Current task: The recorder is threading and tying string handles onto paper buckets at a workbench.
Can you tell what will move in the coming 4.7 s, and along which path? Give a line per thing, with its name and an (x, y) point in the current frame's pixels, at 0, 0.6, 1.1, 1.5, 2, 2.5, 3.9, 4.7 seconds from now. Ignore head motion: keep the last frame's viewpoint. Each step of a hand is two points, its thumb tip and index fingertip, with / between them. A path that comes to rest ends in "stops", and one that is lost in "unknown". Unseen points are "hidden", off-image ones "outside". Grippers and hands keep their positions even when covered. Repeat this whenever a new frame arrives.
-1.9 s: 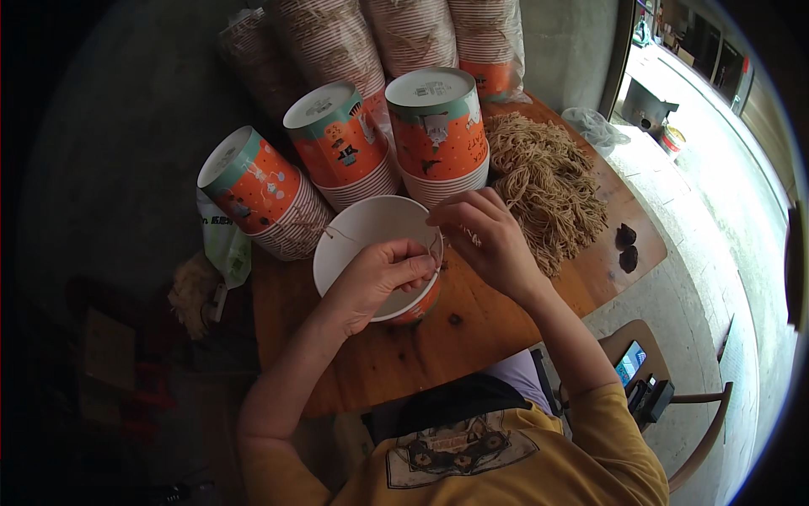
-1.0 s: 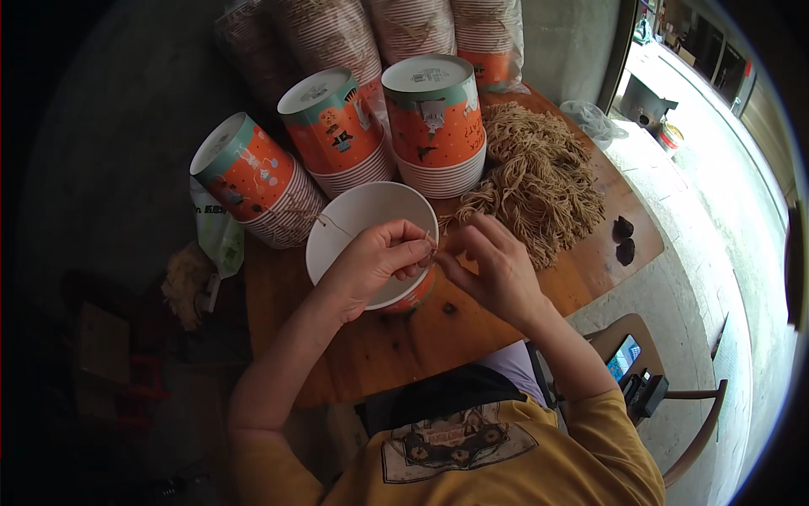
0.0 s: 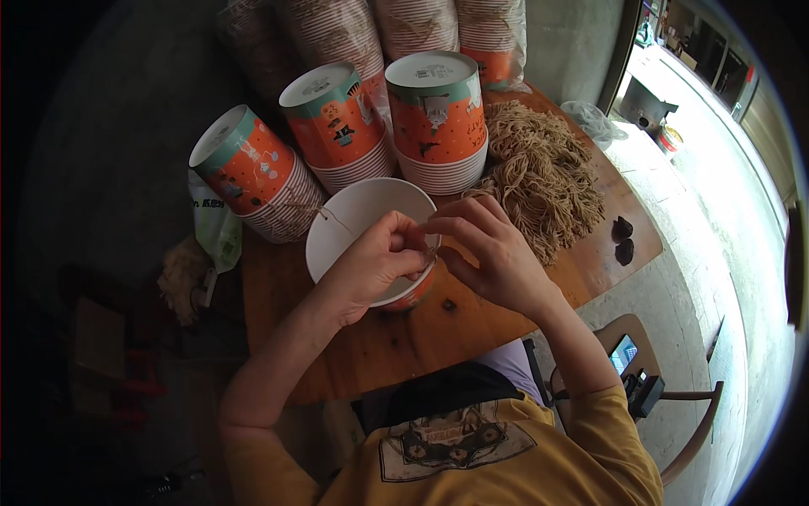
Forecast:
left hand: (427, 256)/(423, 237) (431, 258)/(421, 239) (428, 264)/(420, 246) (421, 271)/(418, 247) (401, 258)/(410, 238) (418, 262)/(414, 253) (436, 252)/(430, 219) (432, 250)/(427, 228)
right hand: (450, 252)/(440, 230) (446, 255)/(448, 245) (456, 234)/(441, 241) (432, 273)/(438, 258) (433, 269)/(441, 259) (432, 263)/(443, 258) (452, 259)/(454, 241) (454, 253)/(443, 257)

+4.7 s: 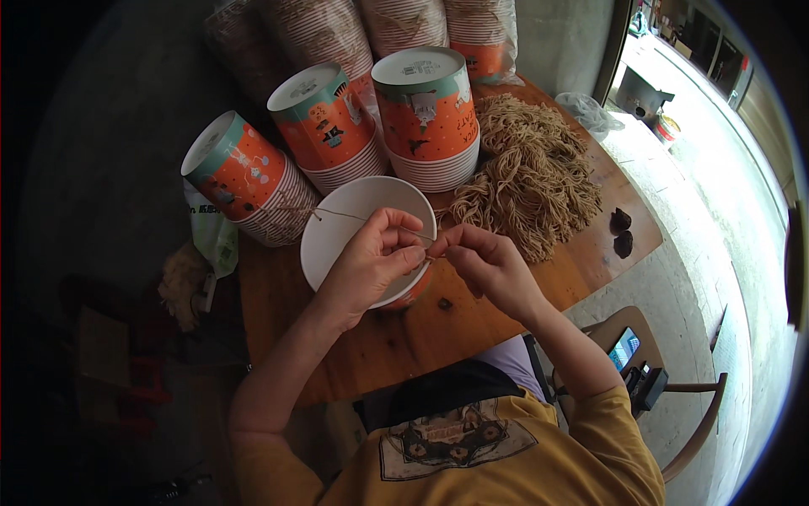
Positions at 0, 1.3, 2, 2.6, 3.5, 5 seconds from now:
orange and teal paper bucket: (368, 243) (362, 242) (364, 244) (364, 244) (364, 244) (193, 131)
tan twine string: (420, 237) (420, 254) (418, 251) (421, 249) (421, 243) hidden
left hand: (423, 250)/(419, 228) (409, 253)/(412, 251) (410, 251)/(417, 254) (408, 248)/(415, 251) (408, 254)/(412, 243) (112, 150)/(126, 121)
right hand: (446, 252)/(435, 256) (434, 257)/(430, 259) (442, 259)/(437, 262) (427, 266)/(436, 248) (446, 260)/(452, 254) (208, 92)/(235, 76)

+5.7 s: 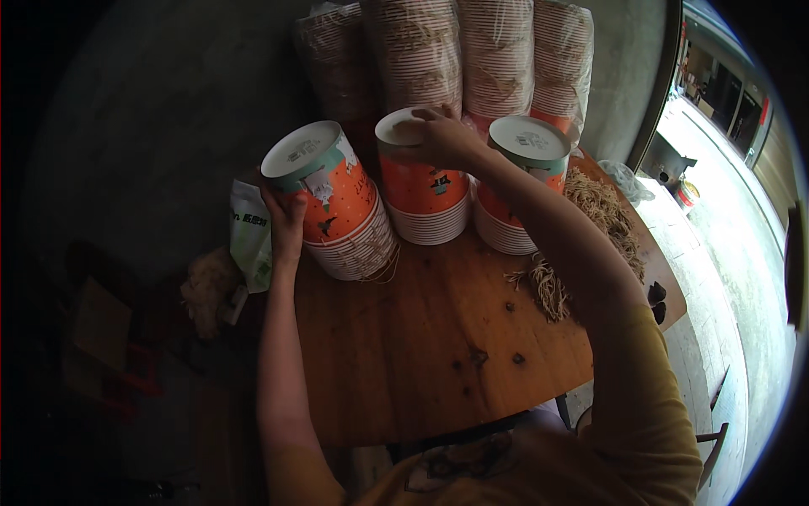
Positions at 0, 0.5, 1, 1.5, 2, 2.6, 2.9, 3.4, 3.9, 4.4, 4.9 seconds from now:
orange and teal paper bucket: (422, 162) (413, 95) (439, 262) (434, 297) (443, 284) (449, 283) (449, 283) (449, 283) (449, 283) (457, 299) (456, 306)
tan twine string: hidden hidden hidden hidden (531, 370) (521, 346) (530, 391) (527, 365) (531, 342) (521, 326) (503, 323)
left hand: (303, 195)/(259, 165) (281, 200)/(251, 182) (394, 263)/(390, 234) (463, 317)/(446, 313) (484, 319)/(479, 295) (487, 399)/(489, 347) (493, 394)/(496, 362) (493, 374)/(489, 372) (503, 346)/(507, 333) (465, 315)/(467, 284) (472, 342)/(478, 300)
right hand: (393, 161)/(398, 127) (403, 74)/(407, 53) (538, 260)/(540, 248) (527, 316)/(528, 304) outside (497, 391)/(471, 382) (505, 373)/(485, 361) (528, 348)/(523, 329) (523, 346)/(522, 348) (522, 335)/(525, 333) (503, 327)/(507, 317)

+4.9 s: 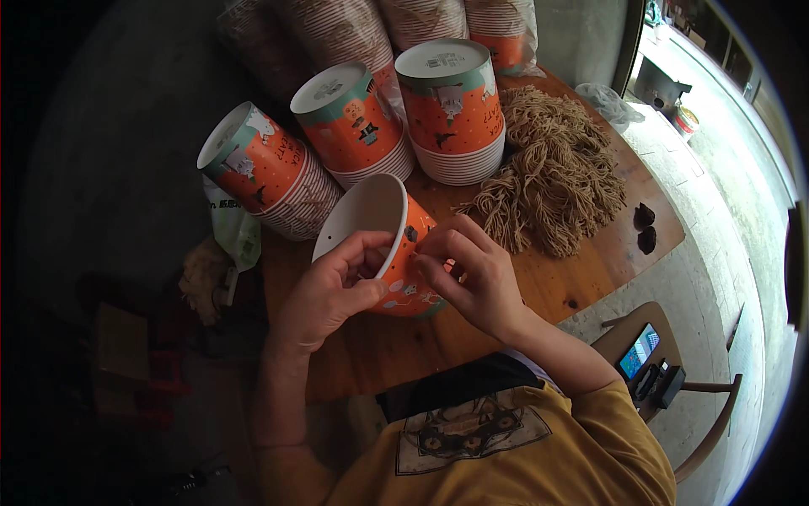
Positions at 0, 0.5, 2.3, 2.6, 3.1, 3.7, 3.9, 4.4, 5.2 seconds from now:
orange and teal paper bucket: (379, 248) (385, 250) (401, 250) (397, 246) (399, 248) (404, 243) (400, 243) (395, 242) (390, 237)
tan twine string: (423, 259) (429, 259) (479, 258) (472, 251) (469, 245) (472, 260) (472, 262) (456, 254) (452, 253)
left hand: (386, 284)/(395, 238) (399, 293)/(410, 242) (465, 245)/(474, 243) (463, 235)/(470, 238) (461, 244)/(468, 241) (462, 263)/(464, 248) (457, 268)/(460, 246) (448, 260)/(467, 204) (444, 253)/(458, 188)
right hand: (424, 264)/(426, 253) (430, 265)/(436, 255) (466, 224)/(468, 218) (476, 259)/(482, 249) (463, 276)/(468, 267) (478, 246)/(482, 235) (487, 247)/(485, 237) (466, 259)/(475, 245) (457, 255)/(465, 245)

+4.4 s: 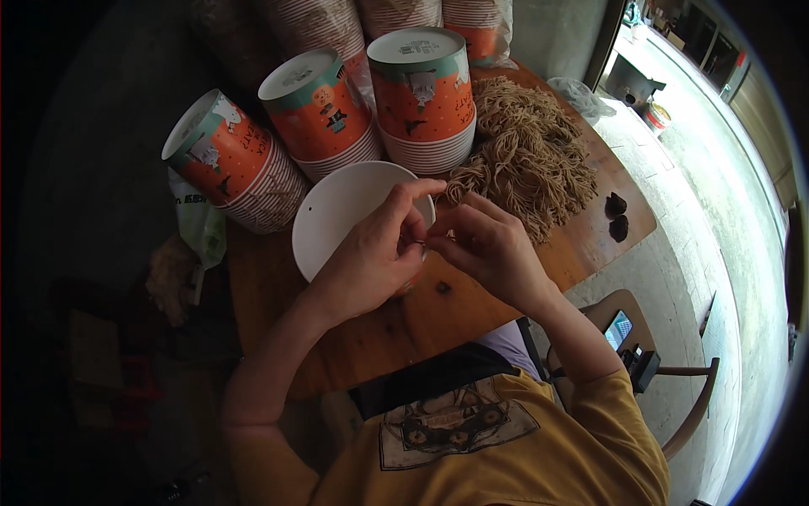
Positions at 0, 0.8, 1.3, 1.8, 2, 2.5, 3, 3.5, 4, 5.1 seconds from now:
left hand: (418, 248)/(437, 190) (414, 241)/(429, 174) (406, 246)/(419, 212) (410, 239)/(405, 231) (408, 240)/(406, 232) (411, 241)/(412, 216) (412, 236)/(409, 208) stops
right hand: (437, 246)/(446, 232) (427, 243)/(435, 232) (426, 240)/(433, 237) (423, 246)/(432, 240) (421, 249)/(432, 243) (426, 242)/(431, 240) (426, 243)/(436, 235) (433, 244)/(428, 233) (432, 232)/(430, 231) (430, 245)/(436, 231)

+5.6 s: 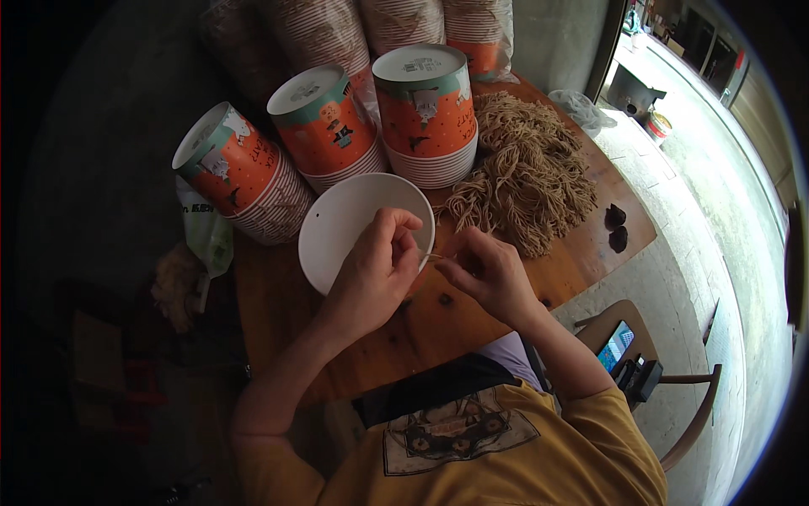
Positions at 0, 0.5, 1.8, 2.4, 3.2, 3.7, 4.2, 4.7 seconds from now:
orange and teal paper bucket: (367, 238) (352, 242) (361, 257) (361, 257) (340, 279) (341, 250) (351, 248) (347, 246)
tan twine string: (434, 257) (441, 268) (450, 267) (472, 297) (387, 216) (395, 219) (395, 234) (389, 235)
left hand: (415, 255)/(413, 227) (406, 285)/(427, 248) (411, 295)/(426, 267) (421, 327)/(422, 296) (274, 256)/(278, 266) (270, 225)/(289, 210) (371, 278)/(370, 244) (369, 282)/(377, 252)
right hand: (445, 267)/(452, 256) (455, 274)/(453, 258) (438, 324)/(426, 315) (412, 381)/(396, 371) (546, 185)/(520, 164) (510, 214)/(511, 214) (436, 273)/(441, 281) (418, 269)/(413, 261)

